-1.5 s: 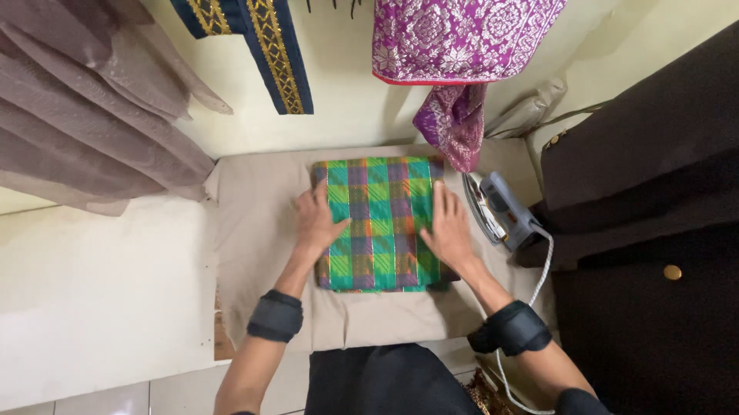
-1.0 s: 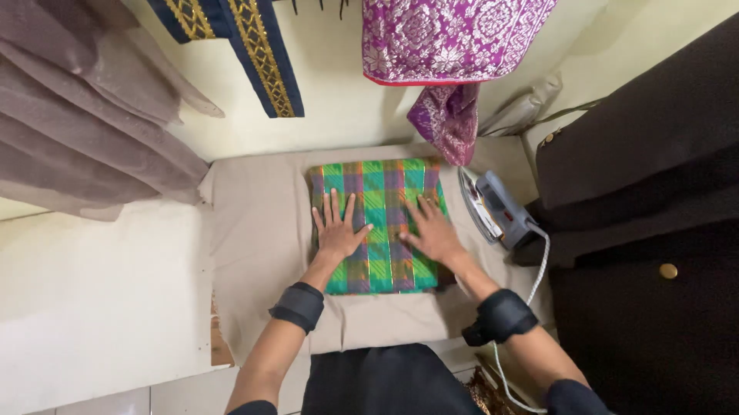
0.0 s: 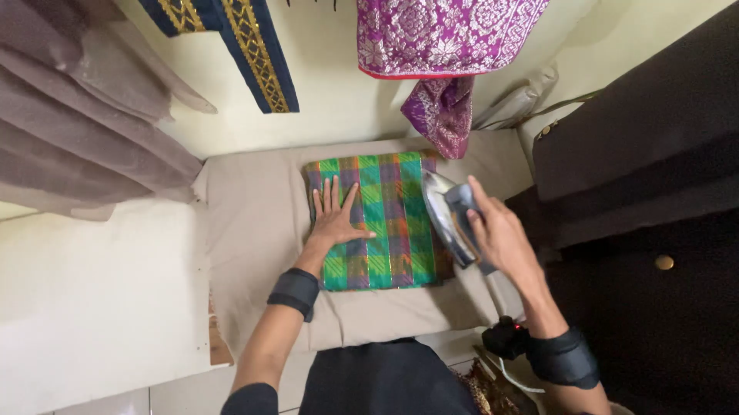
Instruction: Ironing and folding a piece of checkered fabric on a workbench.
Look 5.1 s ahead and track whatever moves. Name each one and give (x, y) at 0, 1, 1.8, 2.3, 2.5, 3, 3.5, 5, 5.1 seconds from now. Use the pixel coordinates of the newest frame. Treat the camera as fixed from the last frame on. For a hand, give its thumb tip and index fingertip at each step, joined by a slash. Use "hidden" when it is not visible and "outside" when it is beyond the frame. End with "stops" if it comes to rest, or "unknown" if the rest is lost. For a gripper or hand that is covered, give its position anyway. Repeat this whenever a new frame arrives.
blue-gray clothes iron: (457, 220) (412, 188) (406, 220) (416, 182) (416, 188) (415, 232) (421, 187) (418, 189) (416, 192)
left hand: (372, 239)/(354, 183) (362, 227)/(336, 173) (365, 225)/(354, 171) (375, 239)/(361, 175) (375, 239)/(361, 176) (375, 238)/(360, 175) (373, 239)/(359, 177) (364, 224)/(346, 175) (364, 224)/(346, 175)
right hand: (471, 213)/(472, 176) (419, 175)/(425, 145) (411, 215)/(416, 180) (422, 168)/(427, 137) (418, 176)/(425, 144) (421, 231)/(425, 195) (425, 174)/(428, 144) stops

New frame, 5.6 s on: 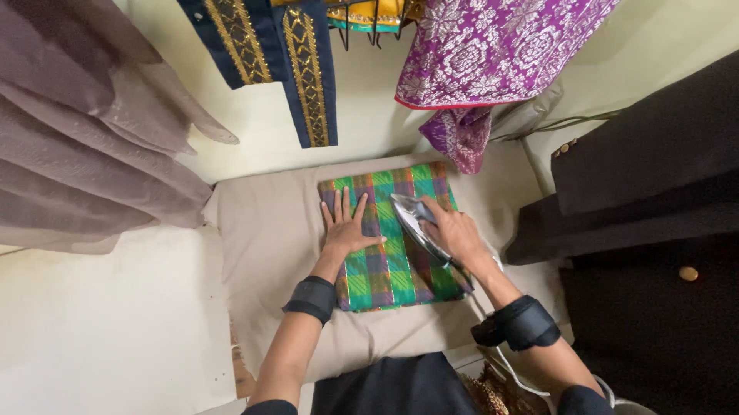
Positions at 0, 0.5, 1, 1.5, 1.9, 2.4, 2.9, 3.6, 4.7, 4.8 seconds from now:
blue-gray clothes iron: (425, 228) (412, 205) (410, 218) (410, 221) (404, 197) (399, 210) (392, 213) (383, 205) (420, 196) (419, 196)
left hand: (385, 243)/(364, 194) (385, 243)/(363, 195) (384, 245)/(363, 195) (384, 243)/(363, 194) (384, 244)/(362, 194) (376, 240)/(343, 193) (372, 241)/(330, 196) (371, 240)/(330, 195) (389, 251)/(366, 194) (390, 251)/(365, 193)
right hand: (424, 224)/(425, 198) (407, 192)/(413, 173) (404, 207)/(408, 191) (405, 213)/(406, 194) (396, 185)/(398, 164) (389, 205)/(396, 192) (383, 214)/(382, 198) (370, 201)/(368, 183) (412, 177)/(424, 164) (411, 177)/(423, 162)

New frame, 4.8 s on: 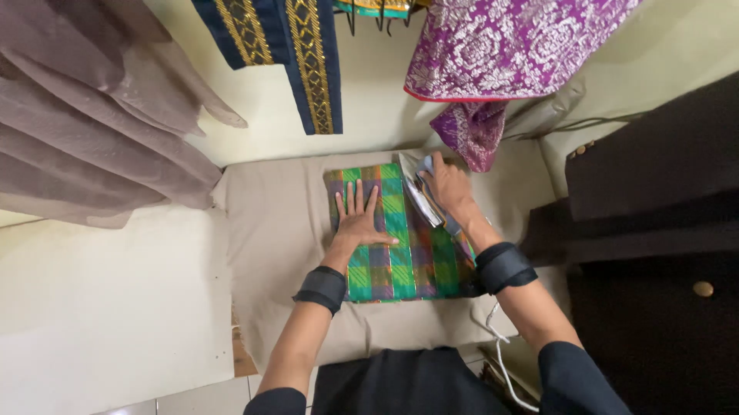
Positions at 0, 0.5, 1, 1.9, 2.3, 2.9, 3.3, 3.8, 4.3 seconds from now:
folded green checkered fabric: (400, 231) (400, 231) (400, 231) (400, 231) (398, 232) (396, 232) (390, 219) stops
blue-gray clothes iron: (428, 193) (426, 225) (432, 250) (501, 221) (509, 223) stops
left hand: (396, 246)/(374, 187) (394, 247)/(373, 186) (396, 246)/(373, 185) (333, 209)/(312, 196) (346, 222)/(327, 215) (354, 216)/(327, 198) (345, 204)/(321, 186) (383, 237)/(363, 207) (394, 266)/(372, 215)
right hand: (422, 173)/(435, 157) (420, 211)/(432, 192) (435, 249)/(444, 222) (497, 207)/(524, 176) (438, 237)/(462, 203) (432, 232)/(452, 191) (429, 221)/(451, 180) (406, 252)/(420, 214) (421, 248)/(437, 211)

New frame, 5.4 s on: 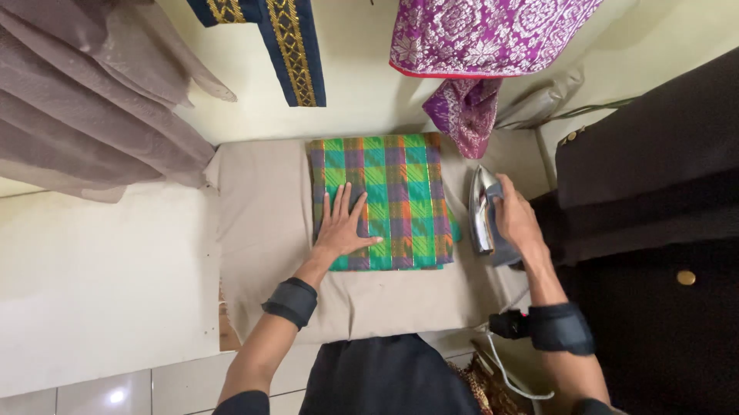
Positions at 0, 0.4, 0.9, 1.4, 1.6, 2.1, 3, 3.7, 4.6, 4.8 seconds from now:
blue-gray clothes iron: (492, 216) (426, 215) (384, 230) (383, 205) (381, 201) (383, 229) (384, 204) (386, 202) (410, 168) (411, 175)
left hand: (380, 241)/(363, 193) (374, 246)/(356, 190) (362, 252)/(335, 192) (362, 251)/(334, 190) (361, 251)/(335, 191) (359, 247)/(334, 189) (363, 242)/(348, 177) (363, 241)/(350, 176) (365, 227)/(353, 164) (365, 226)/(354, 163)
right hand: (498, 199)/(502, 174) (441, 227)/(440, 195) (375, 233)/(376, 216) (371, 198)/(379, 185) (370, 193)/(381, 182) (372, 221)/(382, 208) (384, 197)/(396, 180) (389, 202)/(387, 167) (414, 155)/(419, 123) (416, 160)/(421, 128)

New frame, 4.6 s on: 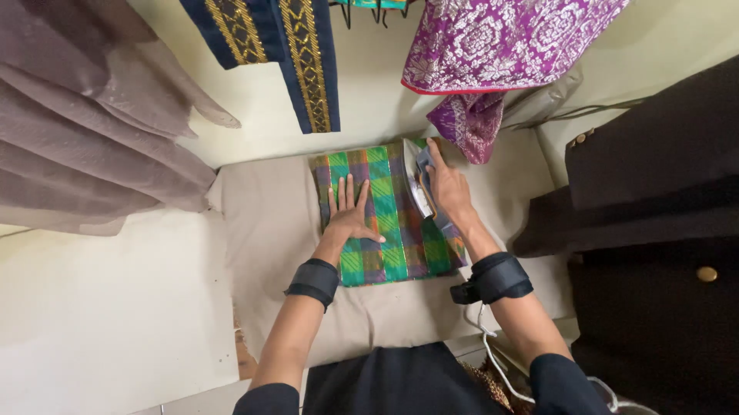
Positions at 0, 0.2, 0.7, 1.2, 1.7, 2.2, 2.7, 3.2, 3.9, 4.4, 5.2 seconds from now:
blue-gray clothes iron: (426, 184) (428, 190) (433, 228) (437, 207) (437, 190) (437, 232) (422, 246) (401, 224) (398, 236) (391, 227) (386, 228)
left hand: (381, 244)/(364, 181) (381, 243)/(365, 180) (380, 243)/(365, 178) (380, 244)/(365, 180) (379, 244)/(363, 180) (378, 244)/(363, 180) (370, 262)/(354, 199) (368, 264)/(341, 202) (367, 266)/(339, 204) (360, 273)/(333, 209) (360, 273)/(333, 211)
right hand: (429, 170)/(432, 138) (431, 175)/(434, 143) (437, 219)/(440, 186) (440, 193)/(446, 163) (439, 174)/(448, 145) (442, 224)/(448, 191) (424, 241)/(426, 215) (404, 214)/(406, 191) (384, 231)/(390, 214) (378, 221)/(384, 204) (369, 222)/(376, 208)

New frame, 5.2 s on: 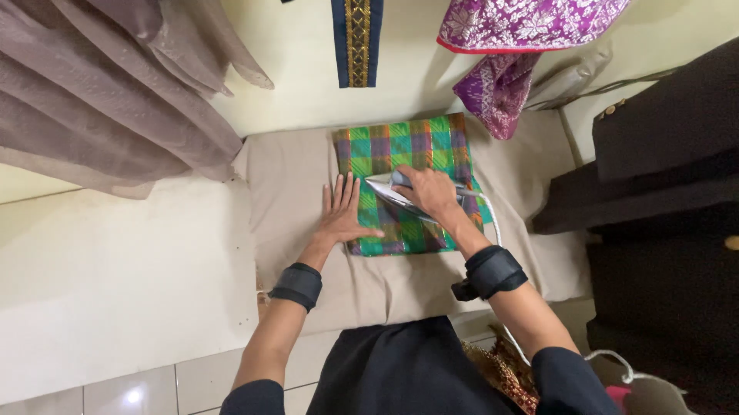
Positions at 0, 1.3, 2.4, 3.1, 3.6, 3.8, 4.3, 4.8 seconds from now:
blue-gray clothes iron: (410, 195) (415, 223) (413, 210) (414, 188) (424, 216) (441, 214) (503, 193) (518, 184)
left hand: (380, 243)/(355, 181) (370, 211)/(357, 180) (384, 240)/(356, 178) (385, 233)/(355, 178) (384, 226)/(356, 179) (383, 226)/(357, 179) (384, 218)/(357, 175) (354, 163)/(329, 139)
right hand: (394, 189)/(401, 175) (402, 227)/(399, 207) (401, 210)/(405, 192) (397, 177)/(410, 163) (412, 210)/(423, 198) (431, 206)/(440, 190) (499, 176)/(516, 168) (514, 170)/(529, 154)

